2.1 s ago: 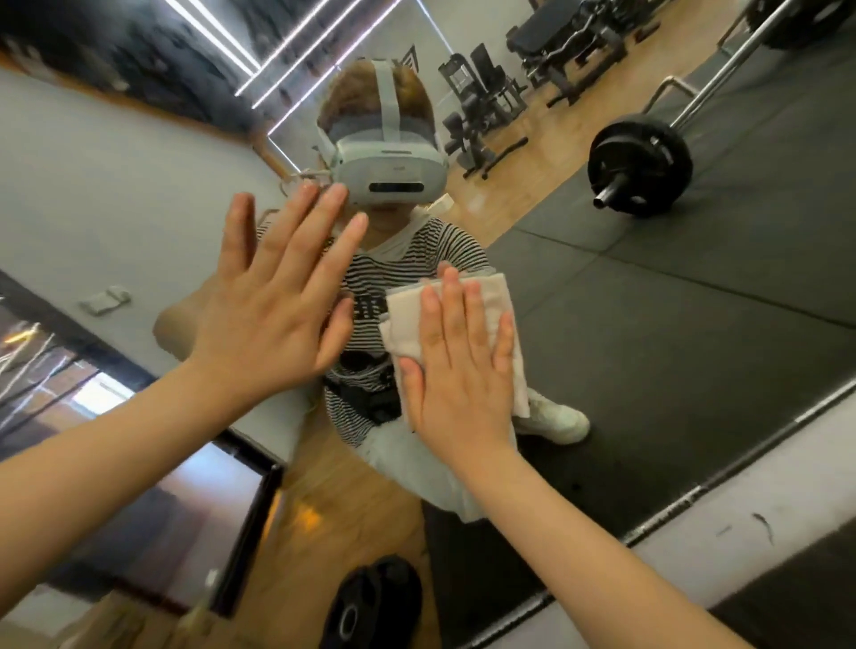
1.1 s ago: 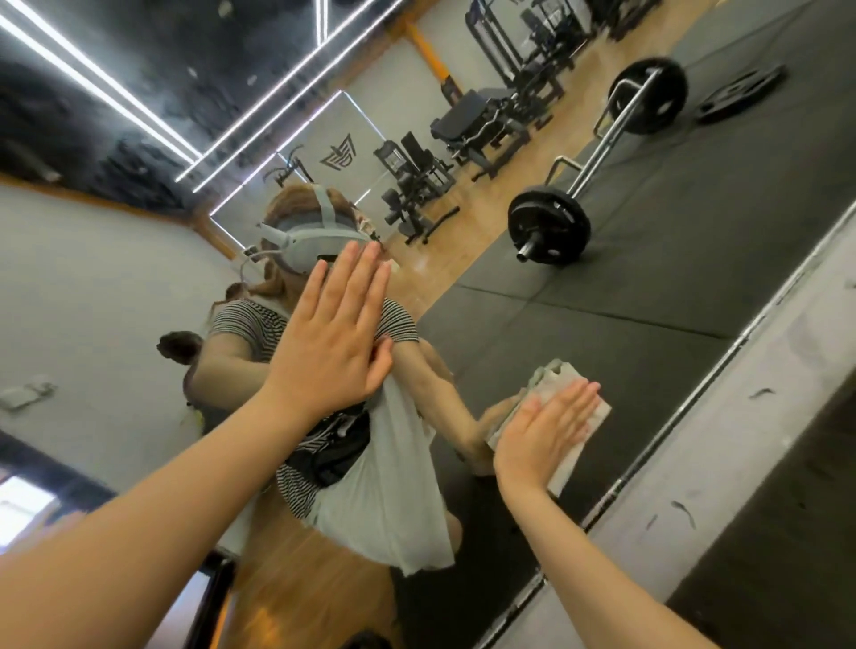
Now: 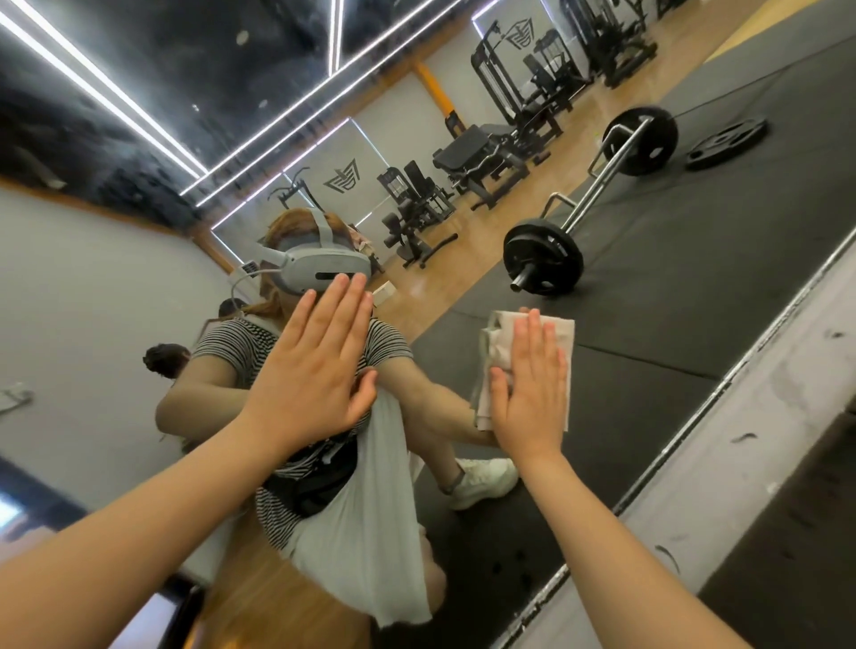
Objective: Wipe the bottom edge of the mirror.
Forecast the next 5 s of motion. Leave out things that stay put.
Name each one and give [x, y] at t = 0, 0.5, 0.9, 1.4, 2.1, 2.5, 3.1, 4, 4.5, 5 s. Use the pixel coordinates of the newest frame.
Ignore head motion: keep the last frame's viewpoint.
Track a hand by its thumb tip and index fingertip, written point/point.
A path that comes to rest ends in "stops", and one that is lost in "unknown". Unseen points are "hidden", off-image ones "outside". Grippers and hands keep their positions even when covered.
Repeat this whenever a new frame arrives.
white folded wiping cloth: [531, 372] [634, 459] [580, 377] [477, 288] [620, 381] [658, 425] [559, 289] [618, 318] [673, 408] [676, 400]
left hand: [373, 362]/[362, 285] [374, 360]/[361, 285] [374, 361]/[361, 286] [373, 360]/[363, 285] [372, 363]/[364, 286] [374, 361]/[362, 285] [373, 360]/[361, 286] [374, 363]/[360, 288] [372, 360]/[360, 285] [475, 240]/[468, 161]
right hand: [493, 360]/[524, 309] [614, 454]/[644, 420] [559, 352]/[603, 329] [432, 295]/[453, 234] [588, 371]/[616, 332] [649, 409]/[677, 388] [526, 275]/[572, 243] [589, 313]/[618, 276] [651, 391]/[690, 373] [652, 383]/[691, 367]

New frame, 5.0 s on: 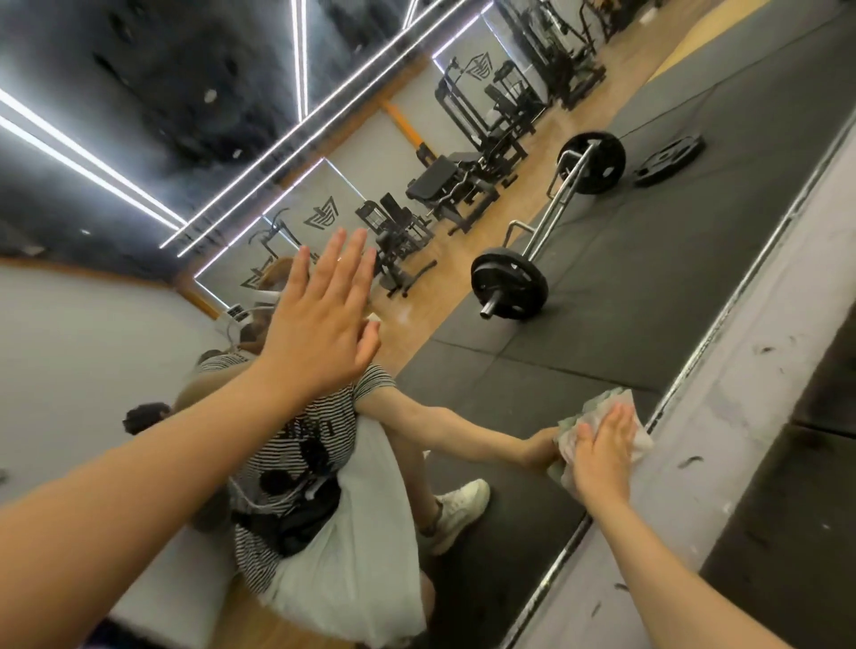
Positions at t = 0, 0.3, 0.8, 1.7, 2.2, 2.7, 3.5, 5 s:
white folded wiping cloth: [609, 436] [576, 354] [448, 249] [597, 318] [645, 367] [595, 290] [538, 233] [667, 338]
left hand: [375, 316]/[361, 244] [395, 309]/[380, 243] [394, 308]/[370, 239] [392, 309]/[370, 237] [395, 306]/[370, 237] [397, 309]/[371, 239] [398, 310]/[373, 241] [398, 298]/[373, 236]
right hand: [584, 421]/[621, 401] [549, 344]/[585, 318] [408, 251]/[425, 203] [570, 324]/[594, 292] [628, 359]/[659, 337] [573, 271]/[614, 253] [506, 246]/[517, 199] [656, 324]/[690, 328]

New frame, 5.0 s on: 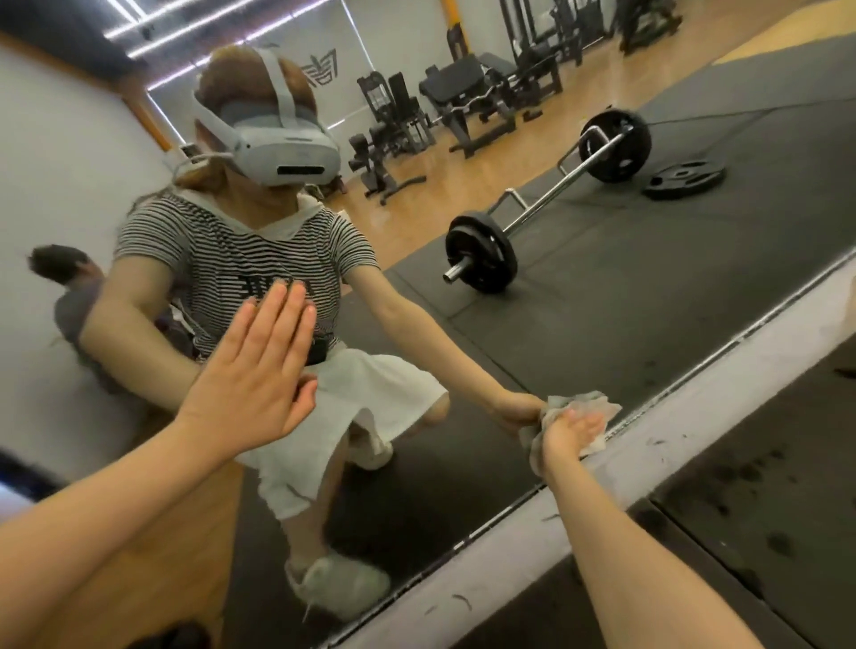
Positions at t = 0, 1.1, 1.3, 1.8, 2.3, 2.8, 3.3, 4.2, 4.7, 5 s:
white folded wiping cloth: [579, 426] [506, 236] [509, 228] [574, 298] [630, 375] [636, 389] [594, 210] [582, 192] [576, 182] [585, 181]
left hand: [319, 363]/[308, 288] [312, 363]/[303, 289] [312, 365]/[305, 291] [456, 256]/[464, 184] [464, 260]/[469, 187] [462, 261]/[469, 185] [467, 265]/[474, 186] [483, 238]/[474, 171] [501, 226]/[494, 160] [523, 225]/[518, 167]
right hand: [575, 412]/[603, 422] [461, 229]/[511, 186] [463, 242]/[509, 191] [535, 297]/[577, 264] [604, 369]/[649, 344] [619, 372]/[661, 364] [561, 204]/[615, 168] [543, 203]/[596, 138] [537, 183]/[595, 137] [545, 197]/[600, 141]

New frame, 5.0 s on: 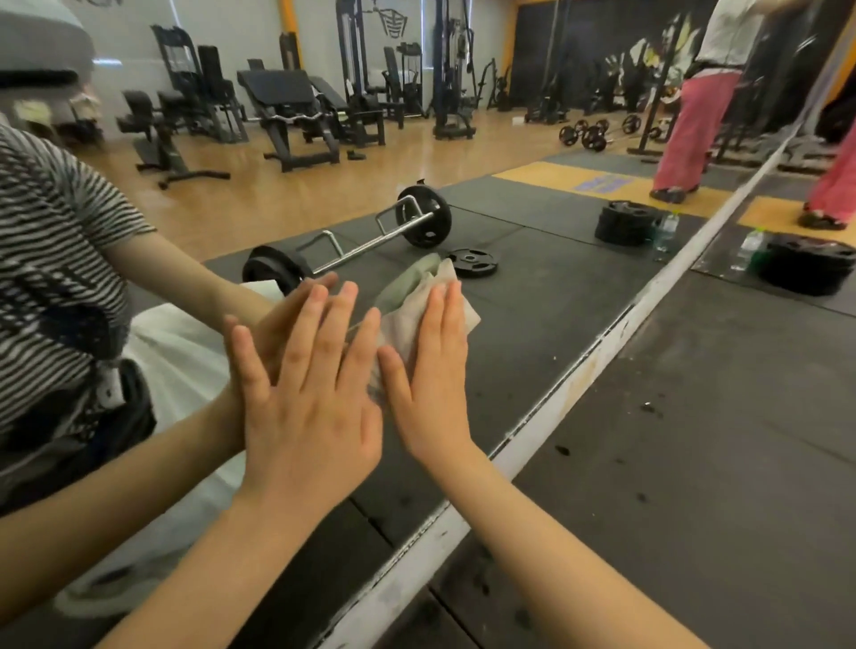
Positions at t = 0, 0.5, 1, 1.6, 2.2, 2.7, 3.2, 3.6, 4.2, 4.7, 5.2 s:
white folded wiping cloth: [425, 324] [426, 322] [470, 450] [471, 464] [488, 326] [482, 314] [503, 407] [487, 451] [503, 306] [493, 294] [545, 344]
left hand: [353, 371]/[356, 296] [339, 386]/[351, 304] [378, 351]/[387, 281] [380, 352]/[394, 281] [383, 355]/[392, 283] [387, 356]/[397, 282] [388, 352]/[393, 281] [382, 352]/[392, 281] [398, 364]/[395, 288] [484, 235]/[496, 164] [532, 243]/[544, 197]
right hand: [382, 334]/[443, 282] [389, 328]/[439, 279] [452, 450]/[484, 421] [459, 454]/[490, 442] [462, 324]/[496, 292] [450, 319]/[486, 279] [495, 402]/[513, 383] [492, 436]/[506, 429] [478, 297]/[521, 266] [466, 296]/[491, 247] [529, 347]/[543, 321]

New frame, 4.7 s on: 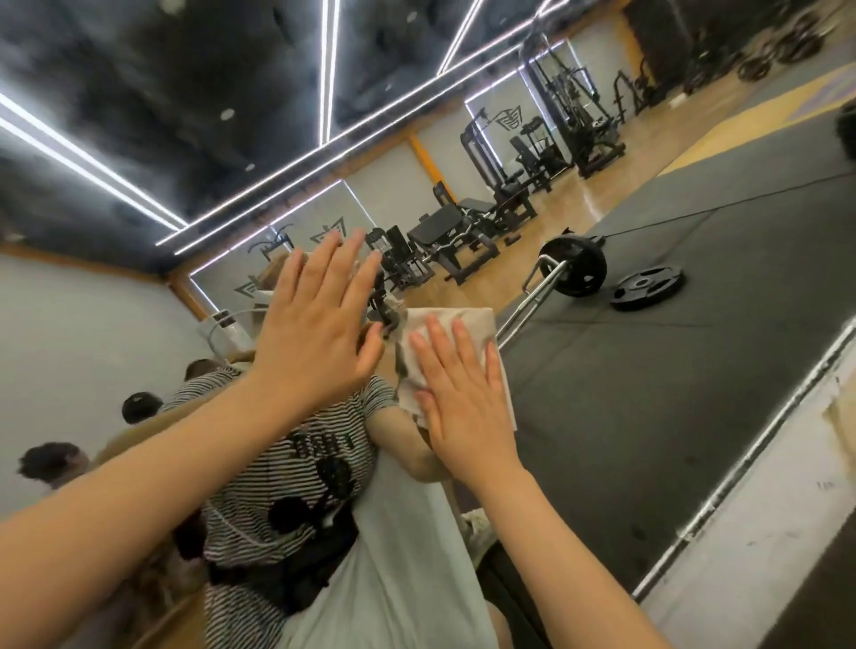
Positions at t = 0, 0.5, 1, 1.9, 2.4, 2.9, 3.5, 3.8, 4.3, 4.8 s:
white folded wiping cloth: [455, 367] [637, 388] [701, 460] [538, 275] [595, 306] [709, 450] [646, 343] [599, 312] [602, 310] [597, 281]
left hand: [379, 321]/[366, 250] [487, 289]/[491, 231] [493, 289]/[497, 228] [508, 309]/[492, 207] [501, 319]/[486, 215] [502, 314]/[489, 218] [490, 296]/[487, 234] [480, 282]/[468, 278] [491, 298]/[484, 239] [504, 315]/[485, 242]
right hand: [421, 382]/[422, 321] [607, 400]/[624, 356] [679, 460]/[702, 427] [508, 298]/[505, 236] [570, 323]/[585, 270] [689, 427]/[719, 417] [622, 324]/[647, 297] [566, 303]/[591, 256] [573, 312]/[600, 265] [566, 288]/[583, 238]

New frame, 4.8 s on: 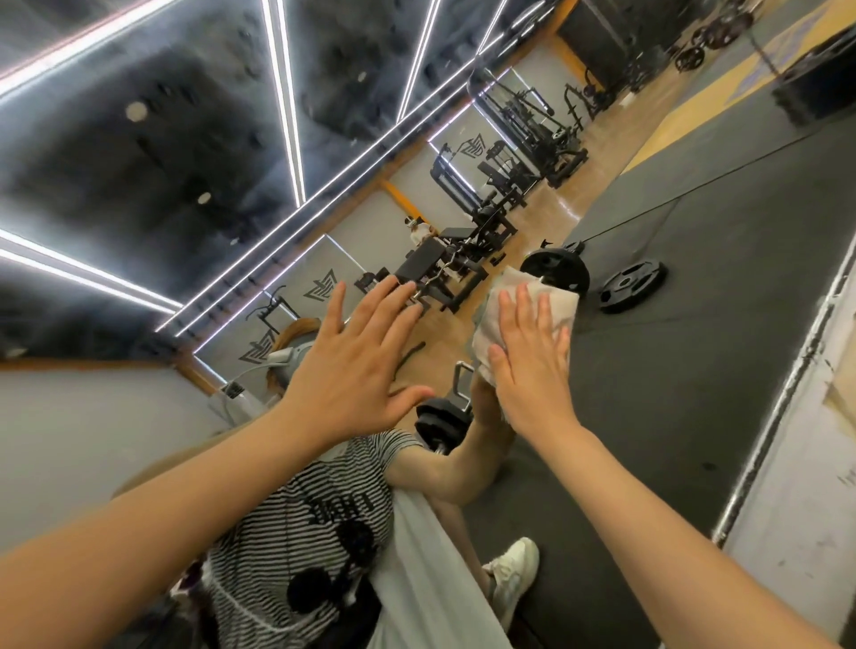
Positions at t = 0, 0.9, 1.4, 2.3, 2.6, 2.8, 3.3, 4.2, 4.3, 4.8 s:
white folded wiping cloth: [528, 325] [550, 312] [567, 320] [483, 243] [543, 284] [628, 359] [707, 434] [528, 240] [539, 244] [544, 249]
left hand: [436, 382]/[407, 306] [434, 410]/[410, 306] [428, 433]/[409, 311] [428, 430]/[409, 308] [428, 434]/[408, 310] [432, 421]/[408, 310] [437, 418]/[413, 305] [423, 442]/[408, 314] [436, 426]/[412, 310] [466, 302]/[451, 240]
right hand: [496, 340]/[507, 282] [518, 338]/[517, 283] [540, 349]/[530, 302] [458, 267]/[448, 216] [519, 314]/[507, 264] [602, 390]/[593, 339] [678, 452]/[706, 405] [490, 274]/[493, 212] [505, 283]/[507, 216] [511, 285]/[512, 217]

